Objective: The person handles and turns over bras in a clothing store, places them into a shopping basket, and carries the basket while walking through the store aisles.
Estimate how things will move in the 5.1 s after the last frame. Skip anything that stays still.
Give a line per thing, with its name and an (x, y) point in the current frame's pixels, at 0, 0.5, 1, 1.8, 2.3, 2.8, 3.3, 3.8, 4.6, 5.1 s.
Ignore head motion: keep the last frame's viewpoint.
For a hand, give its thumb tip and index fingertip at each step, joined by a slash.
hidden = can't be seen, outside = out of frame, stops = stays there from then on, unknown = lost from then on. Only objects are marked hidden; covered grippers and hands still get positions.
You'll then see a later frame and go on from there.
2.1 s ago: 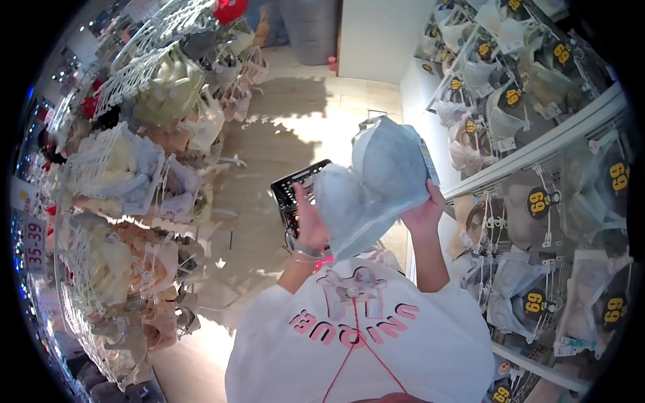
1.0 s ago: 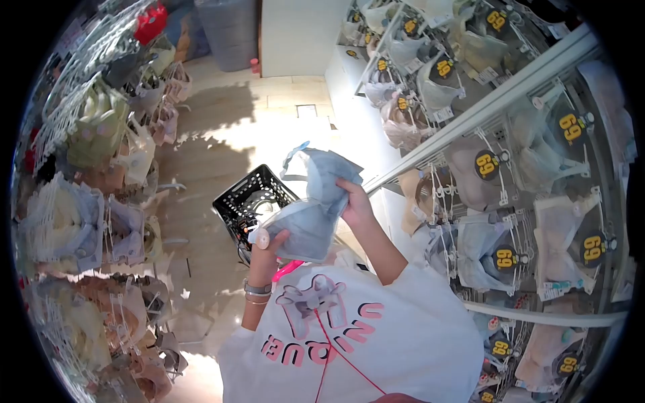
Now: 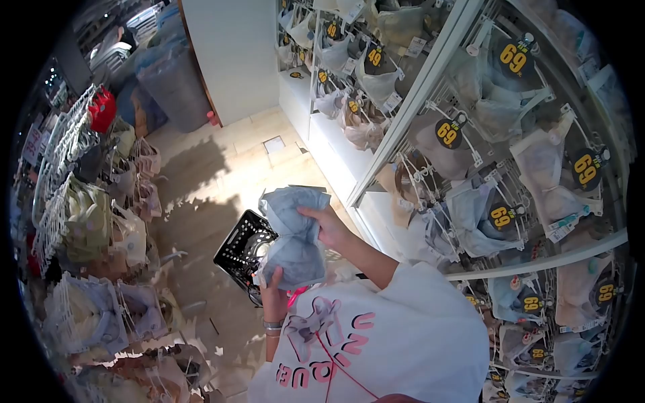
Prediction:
light blue bra: (295, 236) (301, 235) (328, 232) (360, 224) (374, 202) (394, 216) (399, 271) (362, 361) outside outside
left hand: (278, 270)/(272, 258) (279, 268)/(272, 256) (300, 264)/(294, 251) (282, 277)/(263, 244) (302, 241)/(283, 207) (369, 209)/(361, 184) (395, 269)/(408, 251) (379, 349)/(399, 335) (411, 362)/(402, 366) outside/(465, 399)
right hand: (300, 209)/(296, 196) (308, 207)/(304, 193) (347, 207)/(342, 196) (377, 236)/(382, 213) (411, 207)/(407, 173) (404, 230)/(402, 205) (401, 278)/(408, 269) (376, 345)/(384, 330) outside outside

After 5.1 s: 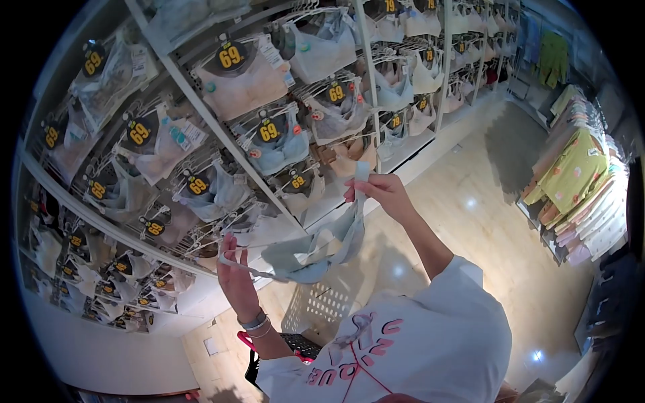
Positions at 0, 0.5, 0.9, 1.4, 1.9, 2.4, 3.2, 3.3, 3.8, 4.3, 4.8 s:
light blue bra: (314, 252) (331, 258) (319, 253) (294, 250) (277, 293) (287, 326) (270, 342) (270, 346) (266, 359) (272, 358) (290, 361)
black shopping basket with pink handle: (282, 353) (282, 353) (282, 353) (282, 353) (282, 353) (273, 368) (276, 373) (276, 372) (276, 378) (275, 373) (274, 359)
left hand: (232, 264)/(228, 245) (246, 262)/(204, 232) (216, 248)/(205, 228) (215, 250)/(209, 234) (238, 312)/(238, 309) (265, 338)/(269, 340) (268, 345)/(270, 346) (269, 348)/(271, 348) (276, 360)/(277, 360) (283, 361)/(284, 362) (299, 368)/(298, 368)
right hand: (359, 184)/(349, 186) (376, 160)/(364, 159) (361, 156)/(357, 148) (346, 165)/(339, 167) (298, 262)/(298, 268) (261, 313)/(267, 313) (244, 336)/(246, 333) (245, 342)/(246, 339) (251, 357)/(248, 358) (256, 357)/(255, 354) (273, 358)/(275, 355)

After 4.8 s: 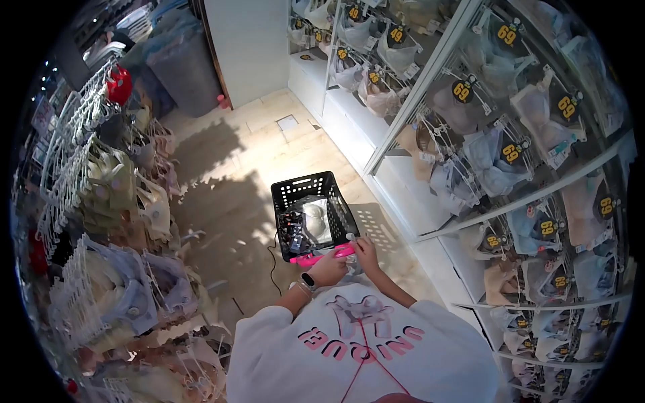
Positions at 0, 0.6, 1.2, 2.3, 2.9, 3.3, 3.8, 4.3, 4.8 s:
light blue bra: (350, 264) (322, 282) (294, 296) (296, 264) (295, 255) (313, 255) (334, 259) (356, 276) (391, 304)
black shopping basket with pink handle: (313, 217) (328, 239) (339, 265) (341, 261) (350, 274) (360, 285) (376, 302) (395, 319) (422, 348)
left hand: (342, 275)/(340, 273) (312, 252)/(309, 256) (295, 261)/(290, 261) (299, 249)/(292, 248) (326, 235)/(319, 234) (349, 239)/(343, 236) (376, 246)/(369, 243) (396, 265)/(391, 260) (426, 295)/(421, 290)
right hand: (352, 244)/(355, 245) (333, 270)/(335, 272) (308, 288)/(311, 291) (295, 270)/(298, 267) (314, 256)/(309, 257) (333, 257)/(326, 258) (357, 261)/(352, 261) (379, 278)/(374, 278) (411, 307)/(407, 306)

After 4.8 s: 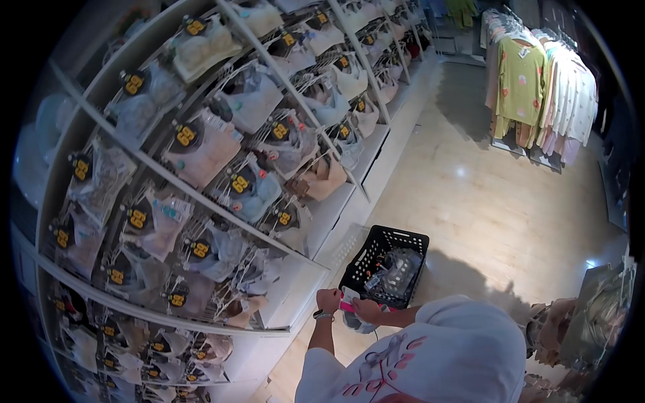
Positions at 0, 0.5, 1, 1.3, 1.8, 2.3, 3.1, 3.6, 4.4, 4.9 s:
light blue bra: (358, 319) (378, 274) (387, 243) (386, 224) (388, 202) (388, 198) (392, 189) (398, 195) (418, 194) (409, 176)
black shopping basket with pink handle: (387, 269) (401, 230) (403, 204) (402, 189) (402, 171) (406, 170) (407, 161) (398, 162) (381, 174) (372, 180)
left hand: (339, 290)/(337, 295) (359, 246)/(357, 251) (367, 216)/(366, 222) (371, 199)/(370, 205) (377, 178)/(377, 184) (380, 175)/(379, 181) (386, 168)/(385, 174) (389, 175)/(387, 183) (403, 184)/(403, 185) (403, 167)/(403, 167)
right hand: (352, 304)/(355, 305) (374, 255)/(377, 258) (384, 223)/(386, 227) (386, 205)/(389, 210) (392, 185)/(395, 191) (394, 184)/(396, 191) (398, 173)/(400, 178) (403, 176)/(407, 182) (419, 173)/(420, 181) (415, 179)/(414, 181)

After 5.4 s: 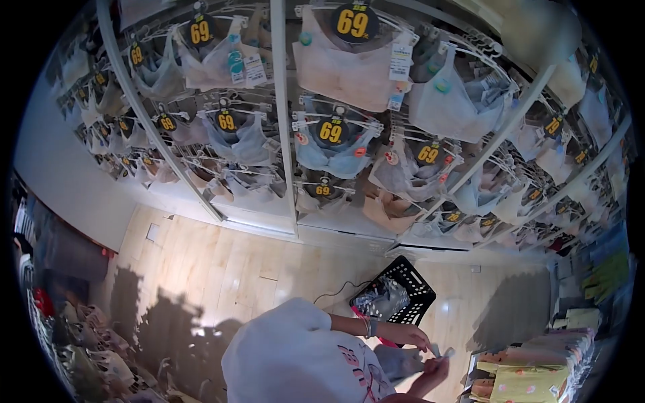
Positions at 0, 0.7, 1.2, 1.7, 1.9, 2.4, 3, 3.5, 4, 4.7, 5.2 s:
light blue bra: (405, 361) (384, 345) (379, 348) (359, 381) (364, 387) (366, 390) (349, 368) (291, 333) (220, 297) (164, 251) (146, 240)
black shopping basket with pink handle: (394, 296) (376, 300) (365, 310) (350, 344) (340, 352) (327, 354) (297, 338) (245, 317) (195, 293) (151, 252) (138, 243)
left hand: (424, 345)/(426, 350) (387, 341)/(368, 338) (377, 354)/(364, 348) (361, 389)/(349, 382) (361, 396)/(350, 390) (353, 393)/(344, 387) (339, 379)/(331, 375) (307, 354)/(304, 351) (232, 312)/(235, 308) (169, 265)/(172, 267) (153, 247)/(155, 251)
right hand: (449, 360)/(437, 364) (399, 336)/(397, 342) (387, 347)/(386, 351) (372, 376)/(374, 379) (371, 388)/(373, 391) (377, 391)/(381, 392) (360, 363)/(366, 364) (298, 329)/(305, 330) (220, 287)/(228, 288) (159, 245)/(164, 246) (146, 232)/(150, 232)

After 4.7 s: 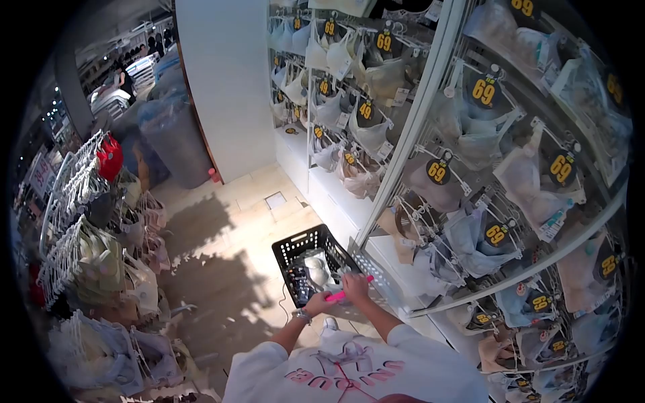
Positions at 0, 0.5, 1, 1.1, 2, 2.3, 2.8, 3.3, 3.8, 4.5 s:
light blue bra: (341, 284) (322, 253) (313, 237) (310, 234) (265, 202) (257, 192) (250, 175) (244, 177) (240, 185) (233, 201)
black shopping basket with pink handle: (316, 266) (302, 239) (278, 225) (273, 221) (241, 194) (242, 181) (242, 164) (231, 166) (222, 179) (224, 188)
left hand: (339, 302)/(332, 301) (329, 270)/(322, 270) (323, 255)/(318, 267) (320, 252)/(314, 264) (271, 218)/(271, 226) (262, 206)/(261, 213) (249, 186)/(248, 187) (248, 186)/(245, 185) (250, 190)/(246, 190) (234, 208)/(232, 208)
right hand: (342, 277)/(346, 281) (329, 246)/(333, 249) (319, 231)/(324, 233) (316, 228)/(320, 230) (269, 197)/(273, 199) (259, 186)/(263, 188) (248, 182)/(250, 182) (245, 178)/(247, 180) (245, 181)/(250, 184) (241, 204)/(244, 206)

